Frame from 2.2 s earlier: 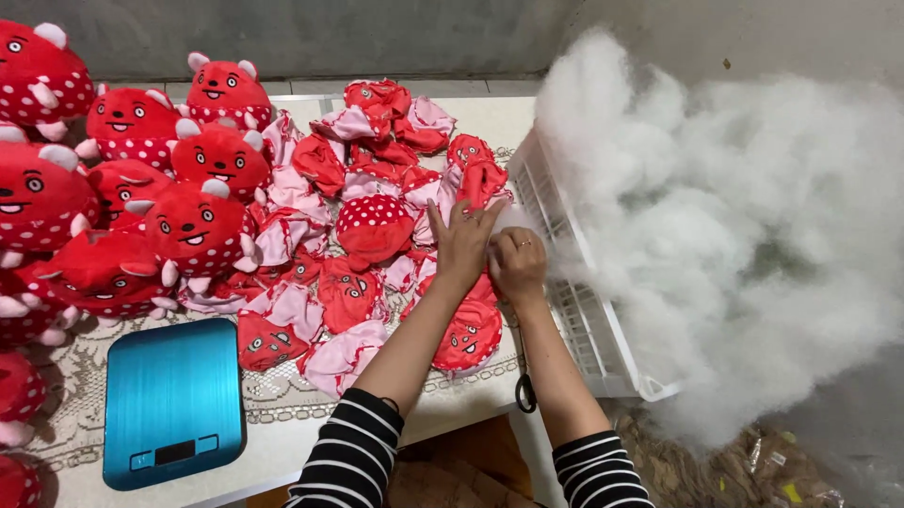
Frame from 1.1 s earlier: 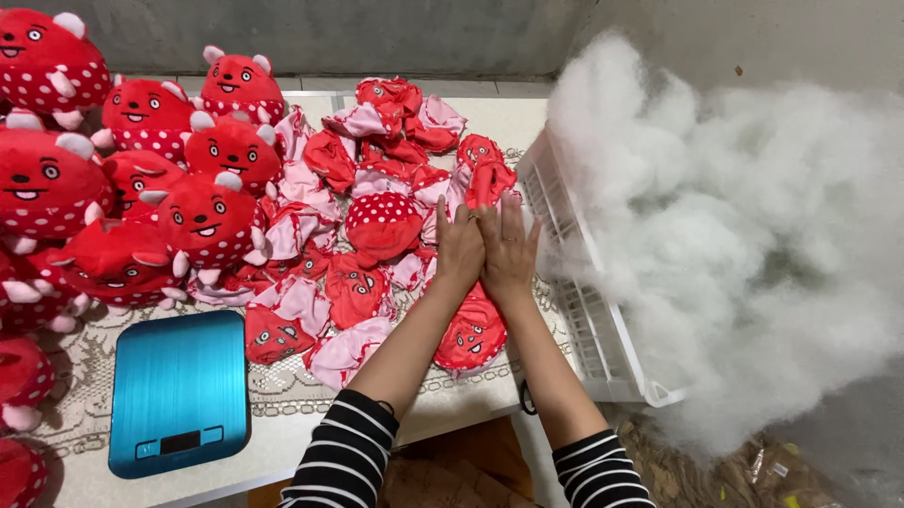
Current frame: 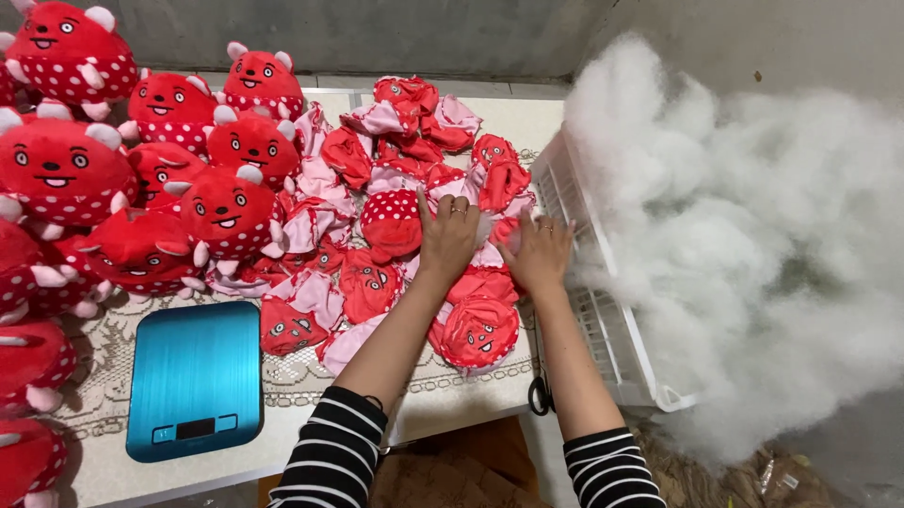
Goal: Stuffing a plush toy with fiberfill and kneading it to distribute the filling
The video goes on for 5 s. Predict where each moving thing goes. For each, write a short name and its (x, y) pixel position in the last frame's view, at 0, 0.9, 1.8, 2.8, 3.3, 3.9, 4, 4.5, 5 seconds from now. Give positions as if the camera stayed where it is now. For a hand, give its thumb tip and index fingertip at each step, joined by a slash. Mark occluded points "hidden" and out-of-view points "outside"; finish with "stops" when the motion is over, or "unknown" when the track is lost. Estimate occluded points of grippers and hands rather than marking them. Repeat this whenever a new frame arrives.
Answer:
small white fiberfill tuft: (482, 230) (417, 219) (396, 223) hidden hidden hidden hidden hidden hidden
left hand: (472, 222)/(469, 219) (402, 234)/(395, 195) (385, 222)/(380, 191) (385, 243)/(395, 200) (387, 235)/(390, 202) (393, 242)/(398, 205) (394, 237)/(395, 201) (392, 240)/(397, 208) (391, 234)/(389, 197)
right hand: (495, 242)/(524, 209) (418, 229)/(417, 218) (395, 220)/(383, 197) (411, 209)/(408, 201) (409, 228)/(406, 220) (412, 226)/(408, 195) (409, 239)/(406, 207) (416, 206)/(407, 183) (403, 225)/(393, 202)

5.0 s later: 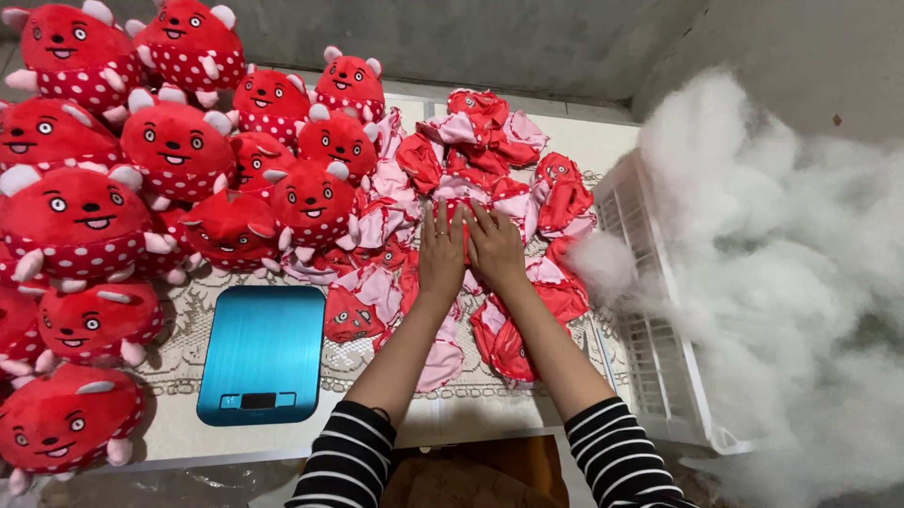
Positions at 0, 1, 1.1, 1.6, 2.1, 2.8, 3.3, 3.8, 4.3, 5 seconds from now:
left hand: (456, 238)/(460, 203) (453, 244)/(458, 210) (455, 249)/(456, 212) (453, 252)/(453, 214) (454, 251)/(450, 218) (455, 247)/(460, 233) (473, 254)/(472, 248) (468, 248)/(466, 244) (472, 252)/(478, 248) (455, 249)/(459, 223)
right hand: (469, 231)/(463, 208) (470, 230)/(464, 221) (471, 220)/(464, 220) (475, 251)/(462, 221) (474, 239)/(459, 212) (474, 246)/(464, 230) (474, 238)/(480, 243) (474, 240)/(476, 242) (468, 237)/(465, 218) (468, 247)/(462, 223)

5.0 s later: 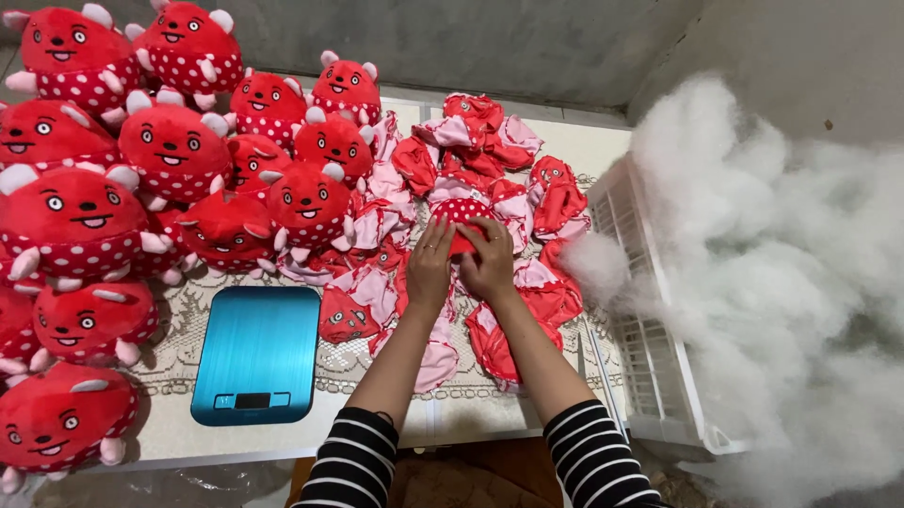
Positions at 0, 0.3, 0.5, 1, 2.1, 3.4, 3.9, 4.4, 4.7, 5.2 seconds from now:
left hand: (450, 250)/(453, 225) (446, 249)/(446, 215) (443, 248)/(450, 217) (441, 248)/(448, 221) (446, 249)/(457, 216) (457, 256)/(459, 242) (450, 263)/(459, 236) (456, 260)/(457, 244) stops
right hand: (462, 249)/(457, 224) (474, 242)/(472, 208) (455, 245)/(450, 205) (450, 220)/(444, 209) (477, 251)/(447, 201) (474, 251)/(461, 226) (478, 250)/(464, 237) (479, 251)/(470, 241) (476, 251)/(468, 242) (481, 255)/(475, 246)

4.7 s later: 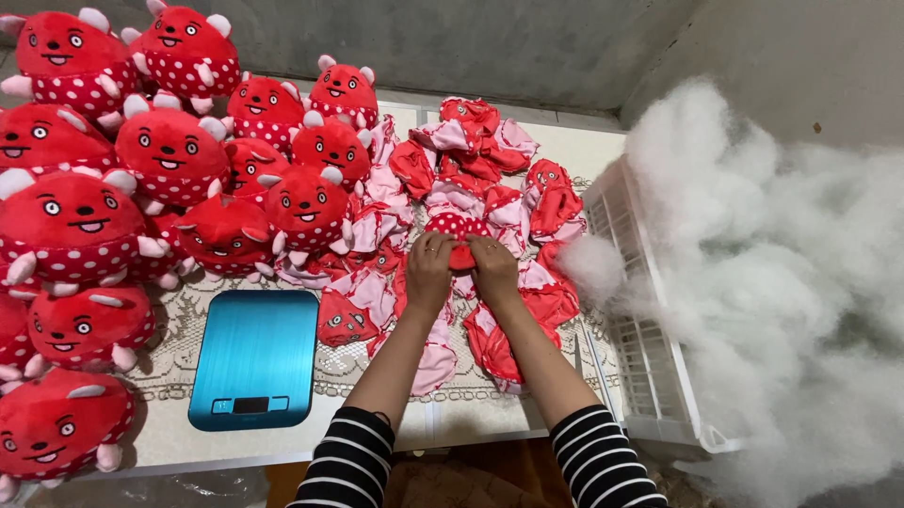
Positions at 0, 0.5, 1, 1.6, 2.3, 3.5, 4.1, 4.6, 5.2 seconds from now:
left hand: (449, 250)/(456, 241) (448, 250)/(454, 243) (440, 251)/(450, 246) (447, 250)/(447, 239) (443, 253)/(450, 219) (428, 249)/(437, 214) (440, 246)/(450, 227) (446, 242)/(454, 227) (476, 246)/(474, 204)
right hand: (473, 251)/(466, 243) (478, 255)/(472, 247) (468, 249)/(456, 235) (470, 252)/(455, 230) (462, 252)/(467, 225) (454, 245)/(486, 192) (461, 243)/(453, 226) (465, 244)/(455, 223) (483, 239)/(473, 209)

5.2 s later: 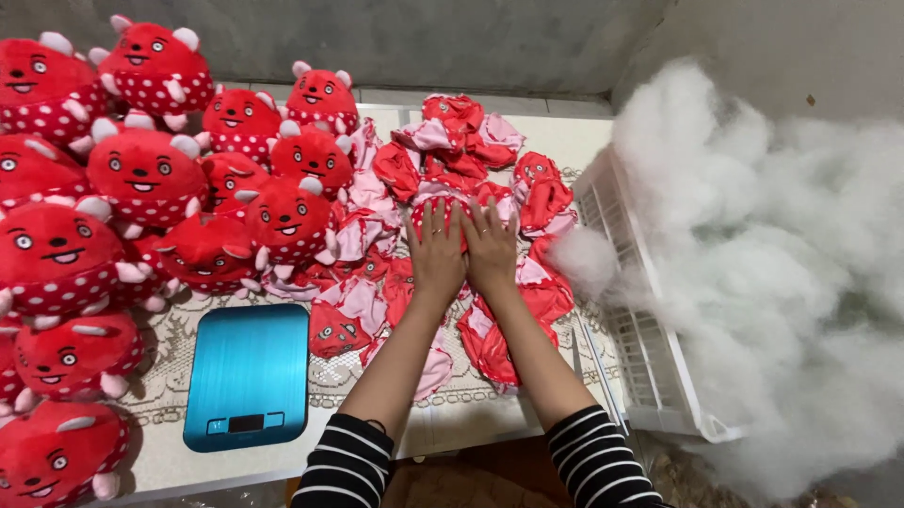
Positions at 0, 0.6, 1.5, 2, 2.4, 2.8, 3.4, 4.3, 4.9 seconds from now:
small white fiberfill tuft: hidden hidden hidden (548, 252) (531, 242) (501, 241) (453, 240) hidden hidden
left hand: (464, 246)/(458, 204) (548, 263)/(560, 218) (546, 244)/(551, 233) (535, 239)/(533, 242) (522, 232)/(521, 230) (500, 233)/(503, 224) (448, 249)/(437, 204) (444, 244)/(437, 211) (442, 244)/(432, 211)
right hand: (470, 238)/(457, 209) (557, 250)/(560, 234) (553, 251)/(556, 229) (567, 249)/(566, 251) (566, 263)/(570, 222) (503, 246)/(499, 204) (446, 251)/(446, 243) (455, 237)/(444, 208) (450, 234)/(452, 228)

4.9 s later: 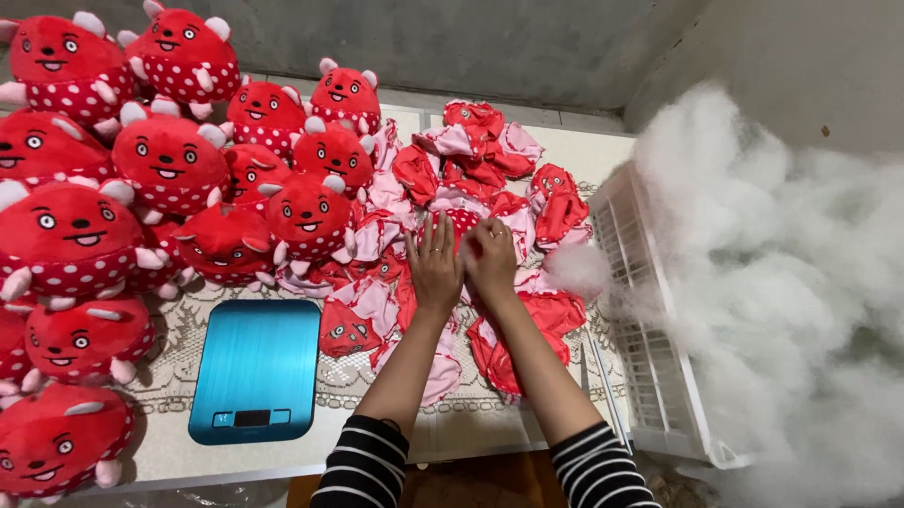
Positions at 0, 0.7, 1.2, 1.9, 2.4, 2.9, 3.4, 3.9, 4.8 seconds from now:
left hand: (458, 251)/(451, 217) (461, 251)/(457, 219) (459, 252)/(458, 222) (457, 255)/(458, 222) (447, 265)/(456, 215) (445, 253)/(452, 219) (439, 249)/(431, 217) (443, 253)/(445, 221) (453, 246)/(453, 236)
right hand: (466, 241)/(468, 235) (470, 255)/(461, 215) (463, 221)/(451, 206) (454, 227)/(437, 206) (458, 245)/(447, 214) (453, 228)/(441, 201) (457, 266)/(465, 217) (466, 247)/(462, 221) (460, 245)/(455, 223)

